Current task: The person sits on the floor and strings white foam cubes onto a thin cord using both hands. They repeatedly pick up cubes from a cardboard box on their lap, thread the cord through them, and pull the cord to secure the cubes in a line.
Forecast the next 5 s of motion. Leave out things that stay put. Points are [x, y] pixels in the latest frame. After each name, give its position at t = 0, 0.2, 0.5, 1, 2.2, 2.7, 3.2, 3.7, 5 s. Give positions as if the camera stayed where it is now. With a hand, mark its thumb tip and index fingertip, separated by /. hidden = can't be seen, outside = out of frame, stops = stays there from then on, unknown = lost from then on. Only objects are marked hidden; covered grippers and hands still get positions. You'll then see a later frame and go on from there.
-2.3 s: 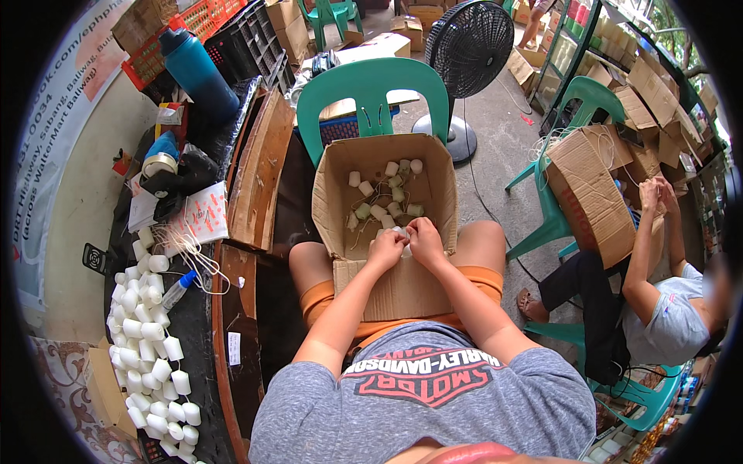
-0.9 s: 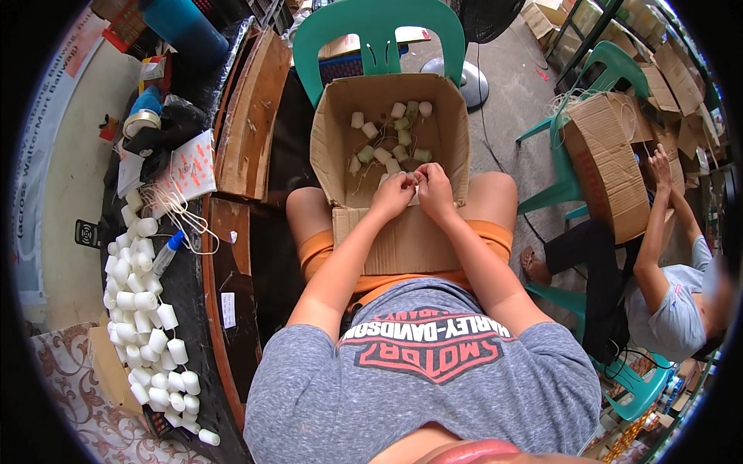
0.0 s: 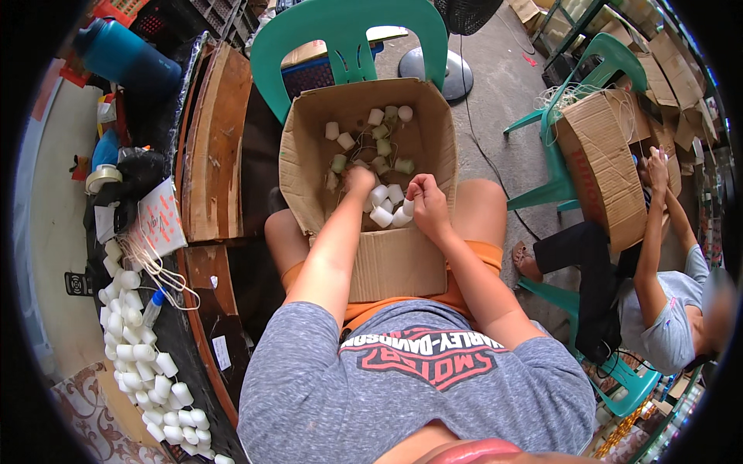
strung bunch of white foam cubes: [389, 204] [385, 202] [384, 202] [381, 207] [384, 188] [377, 195] [324, 195] [284, 192] [111, 332]
left hand: [372, 170]/[357, 171] [367, 167]/[352, 157] [356, 156]/[353, 153] [365, 196]/[354, 194] [387, 181]/[392, 182] [354, 175]/[375, 178] [314, 190]/[331, 179] [251, 181]/[276, 166] [95, 340]/[97, 338]
right hand: [414, 184]/[414, 185] [412, 183]/[412, 183] [414, 181]/[413, 181] [416, 178]/[415, 180] [414, 170]/[412, 170] [356, 245]/[354, 236] [434, 213]/[438, 205] [437, 207]/[433, 198] [435, 209]/[432, 205]

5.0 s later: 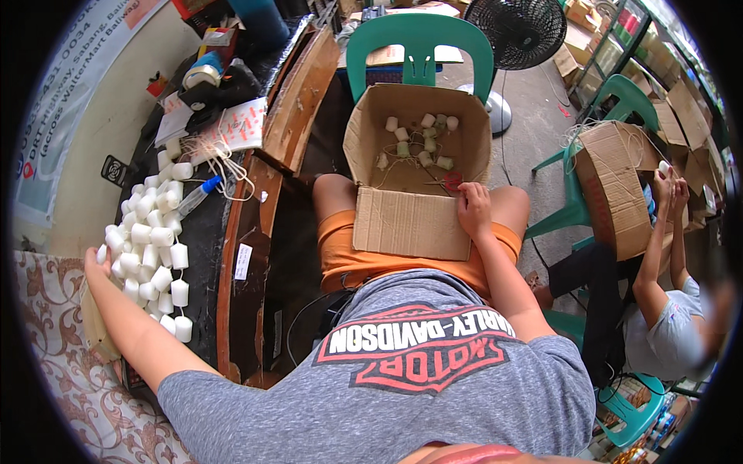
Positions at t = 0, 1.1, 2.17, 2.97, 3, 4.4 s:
thin white cord: hidden [400, 166] [418, 171] [423, 158] [424, 158] [421, 236]
left hand: [94, 246]/[97, 245] [394, 163]/[387, 154] [422, 187]/[420, 190] [362, 146]/[357, 149] [365, 147]/[359, 150] [319, 248]/[336, 233]
right hand: [465, 194]/[463, 188] [458, 204]/[456, 201] [428, 199]/[426, 181] [493, 162]/[491, 153] [497, 161]/[495, 152] [555, 223]/[558, 226]

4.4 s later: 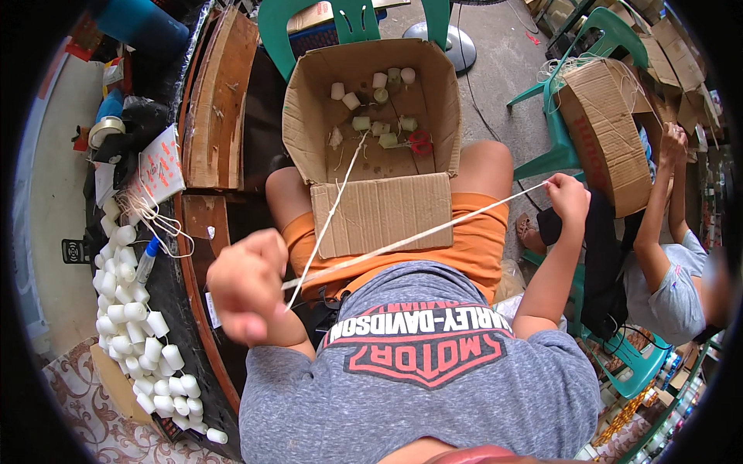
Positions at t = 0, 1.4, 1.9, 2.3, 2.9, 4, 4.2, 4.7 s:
thin white cord: [389, 247] [323, 220] [351, 207] [342, 165] [378, 171] [355, 169] [360, 158] [366, 154]
thin dark wire needle: hidden [490, 126] hidden hidden hidden [480, 100] hidden hidden
left hand: [261, 349]/[276, 313] [197, 230]/[204, 225] [325, 188]/[324, 169] [170, 191]/[164, 183] [316, 176]/[305, 158] [420, 187]/[419, 185] [374, 108]/[376, 109] [354, 120]/[350, 112]
right hand: [548, 182]/[552, 185] [501, 144]/[501, 136] [355, 251]/[344, 243] [510, 169]/[500, 171] [532, 138]/[529, 134] [504, 122]/[489, 117] [465, 132]/[448, 131] [423, 152]/[412, 153]

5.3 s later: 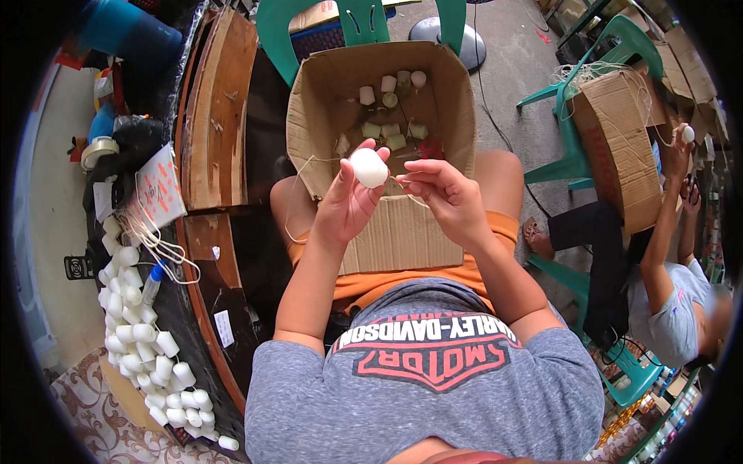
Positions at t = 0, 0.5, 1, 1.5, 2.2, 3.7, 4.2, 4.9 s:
thin white cord: [401, 191] [331, 227] [397, 216] [394, 199] [396, 207] [402, 209] [436, 175] [406, 184]
white foam cube: [368, 168] [381, 205] [371, 201] [364, 190] [373, 201] [372, 207] [360, 165] [378, 169]
left hand: [336, 160]/[368, 147] [353, 205]/[377, 182] [352, 208]/[352, 177] [349, 196]/[349, 170] [360, 205]/[355, 180] [383, 215]/[371, 193] [368, 173]/[365, 157] [379, 178]/[385, 155]
right hand: [415, 185]/[409, 172] [404, 218]/[407, 214] [402, 219]/[400, 198] [404, 209]/[412, 177] [398, 215]/[410, 180] [398, 213]/[404, 197] [570, 253]/[557, 234] [425, 196]/[414, 205]

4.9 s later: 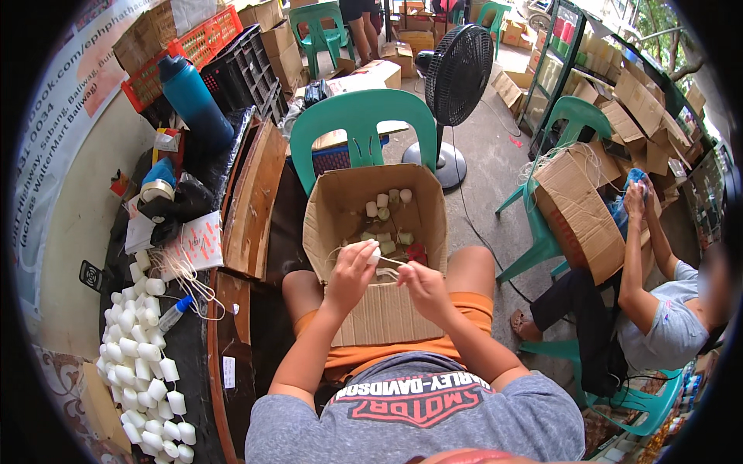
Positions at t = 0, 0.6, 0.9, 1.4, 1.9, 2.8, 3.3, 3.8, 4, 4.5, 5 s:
thin white cord: [391, 264] [482, 281] [418, 250] [388, 274] [443, 270] [406, 267] [439, 284] [438, 285] [436, 280] [442, 283] [433, 281]
white foam cube: [371, 253] [347, 257] [353, 267] hidden hidden hidden hidden [376, 295] [379, 293] [384, 286] [357, 277]
left hand: [373, 264]/[376, 244] [353, 260]/[352, 252] [354, 254]/[358, 257] [379, 281]/[380, 285] [384, 287]/[386, 287] [379, 288]/[380, 290] [378, 286]/[379, 281] [374, 281]/[381, 280] [376, 279]/[382, 279] [379, 277]/[381, 281] [367, 275]/[366, 274]
right hand: [404, 268]/[398, 279] [595, 369]/[597, 335] [429, 282]/[435, 262] [396, 267]/[397, 268] [391, 279]/[393, 276] [381, 293]/[384, 289] [384, 285]/[386, 284] [384, 283]/[386, 279] [385, 284]/[387, 282] [388, 280]/[392, 280] [376, 294]/[380, 291]

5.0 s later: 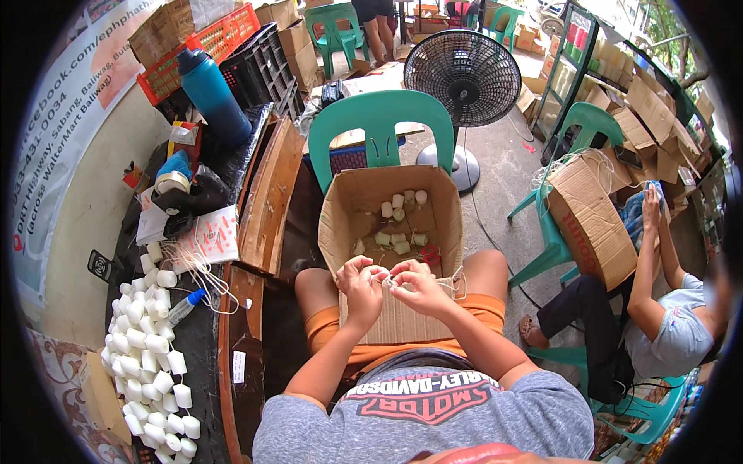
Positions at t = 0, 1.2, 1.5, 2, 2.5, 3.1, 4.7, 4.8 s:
thin white cord: [447, 282] [434, 267] [441, 270] [473, 289] [465, 288] [463, 286] [456, 287] [456, 287]
white foam cube: [371, 276] [333, 259] [320, 259] [380, 266] hidden hidden [391, 277] [391, 277]
left hand: [382, 274]/[380, 273] [325, 253]/[319, 254] [305, 250]/[301, 254] [372, 263]/[372, 263] [391, 275]/[385, 273] [394, 277]/[393, 271] [399, 274]/[396, 270] [400, 274]/[396, 270]
right hand: [390, 293]/[394, 291] [528, 245]/[531, 246] [568, 244]/[564, 250] [398, 276]/[400, 256] [396, 281]/[394, 277] [399, 270]/[396, 276] [412, 265]/[407, 271] [412, 265]/[407, 271]

